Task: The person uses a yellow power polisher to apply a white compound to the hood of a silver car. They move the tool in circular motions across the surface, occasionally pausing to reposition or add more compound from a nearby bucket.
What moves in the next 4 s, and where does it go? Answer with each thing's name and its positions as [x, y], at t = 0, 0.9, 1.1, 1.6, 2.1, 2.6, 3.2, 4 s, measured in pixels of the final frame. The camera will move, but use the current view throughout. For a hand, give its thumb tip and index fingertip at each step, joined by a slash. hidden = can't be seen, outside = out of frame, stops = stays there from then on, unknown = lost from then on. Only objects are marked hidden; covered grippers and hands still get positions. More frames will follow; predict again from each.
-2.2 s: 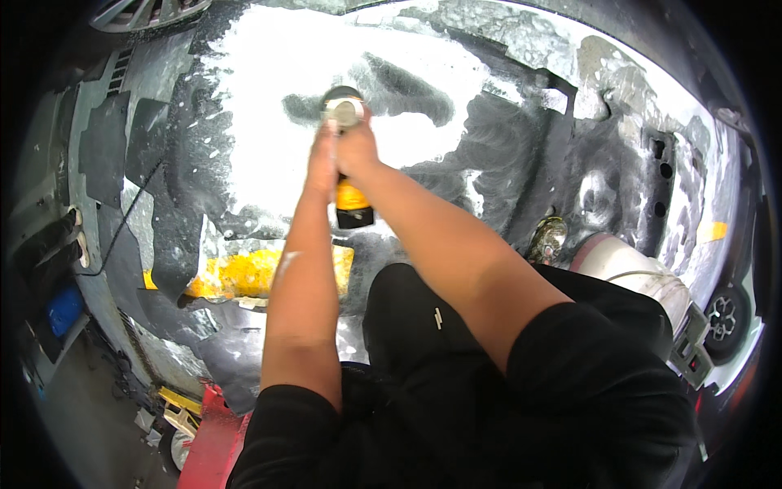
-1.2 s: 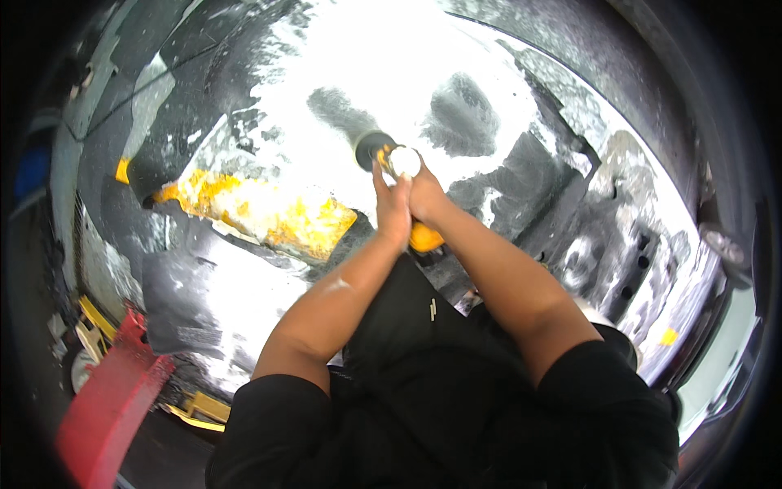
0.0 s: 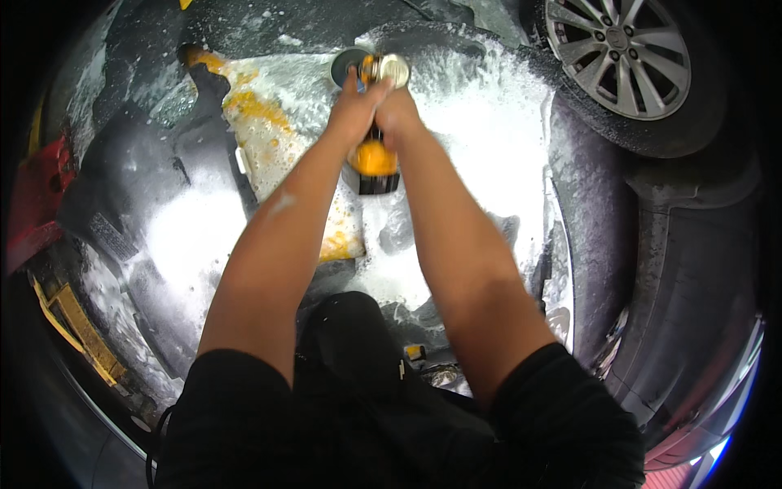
yellow and black cordless drill with round brush: [379, 98] [429, 79] [484, 60] [416, 46] [415, 67] [455, 131] [438, 97] [529, 173]
left hand: [389, 84]/[354, 77] [335, 129]/[329, 91] [339, 133]/[333, 94] [345, 136]/[335, 97] unknown
right hand: [366, 83]/[374, 78] [413, 83]/[430, 67] [466, 60]/[476, 59] [408, 54]/[414, 48] [402, 71]/[416, 50] [443, 134]/[448, 119] [433, 103]/[448, 85] [510, 169]/[516, 165]

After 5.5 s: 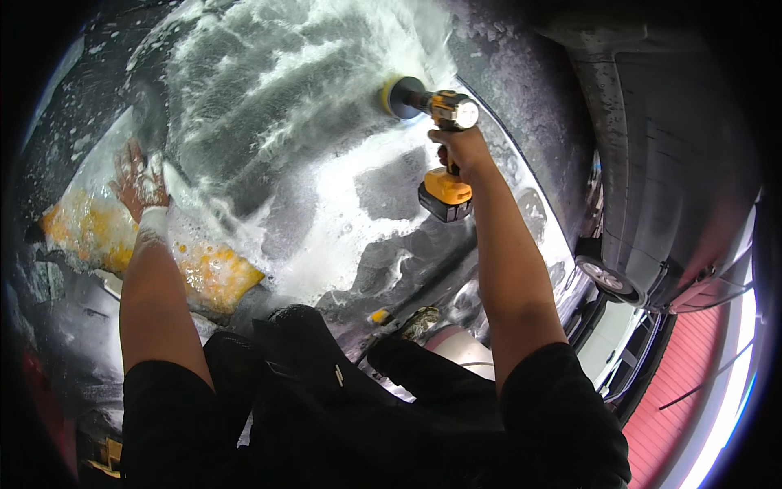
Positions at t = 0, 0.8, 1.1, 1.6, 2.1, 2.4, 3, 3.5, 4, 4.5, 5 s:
yellow and black cordless drill with round brush: [444, 131] [412, 48] outside outside [434, 58] [472, 141] [336, 4] [409, 114] [351, 33] [479, 229] [426, 296]
left hand: [154, 154]/[133, 137] [164, 172]/[139, 147] [172, 178]/[143, 150] unknown
right hand: [425, 137]/[434, 133] [395, 53]/[404, 51] outside outside [414, 61]/[423, 56] [454, 143]/[462, 138] [322, 20]/[332, 13] [392, 121]/[402, 99] [342, 50]/[350, 45] [462, 238]/[469, 227] [422, 343]/[445, 282]

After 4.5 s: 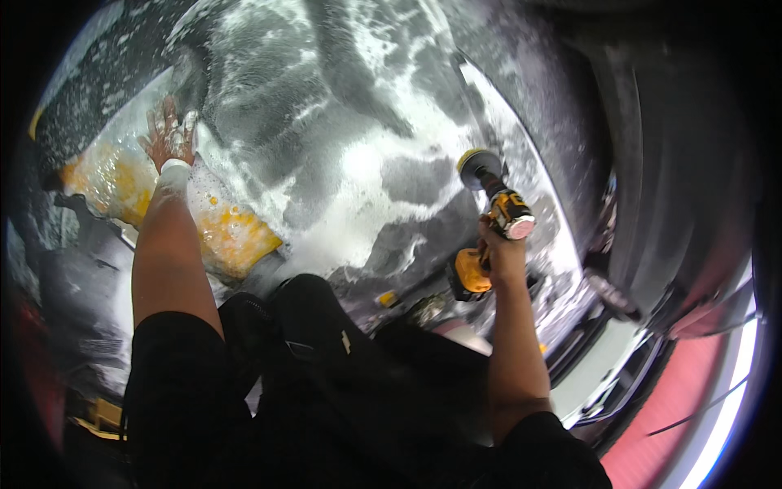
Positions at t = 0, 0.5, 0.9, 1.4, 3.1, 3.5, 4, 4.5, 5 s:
yellow and black cordless drill with round brush: [495, 221] [440, 275] [284, 70] [277, 81] [142, 102] [200, 181] [311, 113] [451, 101] [487, 184]
left hand: [192, 117]/[170, 96] [420, 311]/[424, 262] [317, 75]/[294, 54] [298, 103]/[277, 69] [165, 110]/[141, 102] [216, 190]/[204, 166] [338, 127]/[322, 94] [459, 118]/[439, 107] [493, 205]/[481, 180]
right hand: [479, 228]/[486, 219] [432, 316]/[460, 263] [453, 408]/[479, 361] [470, 413]/[483, 366] [465, 401]/[481, 362] [474, 403]/[487, 361] [484, 406]/[498, 361] [506, 412]/[520, 367] [520, 414]/[548, 370]

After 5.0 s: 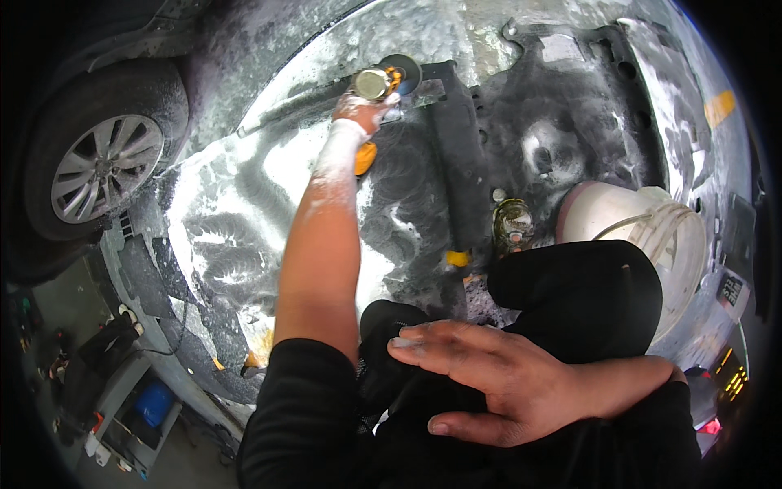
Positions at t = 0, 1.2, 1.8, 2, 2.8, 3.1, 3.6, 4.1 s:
yellow and black cordless drill with round brush: [375, 98] [346, 148] [358, 196] [289, 227] [302, 256] [367, 262] [291, 295] [324, 297]
left hand: [400, 100]/[378, 97] [367, 150]/[346, 148] [365, 208]/[356, 194] [308, 217]/[305, 225] [320, 250]/[317, 255] [377, 270]/[362, 252] [307, 292]/[302, 295] [343, 293]/[337, 297]
right hand: [439, 423]/[400, 345] [449, 446]/[401, 381] [455, 455]/[413, 389] [462, 454]/[423, 390] [463, 452]/[426, 387] [459, 455]/[422, 390] [470, 459]/[432, 399] [429, 416]/[385, 373]

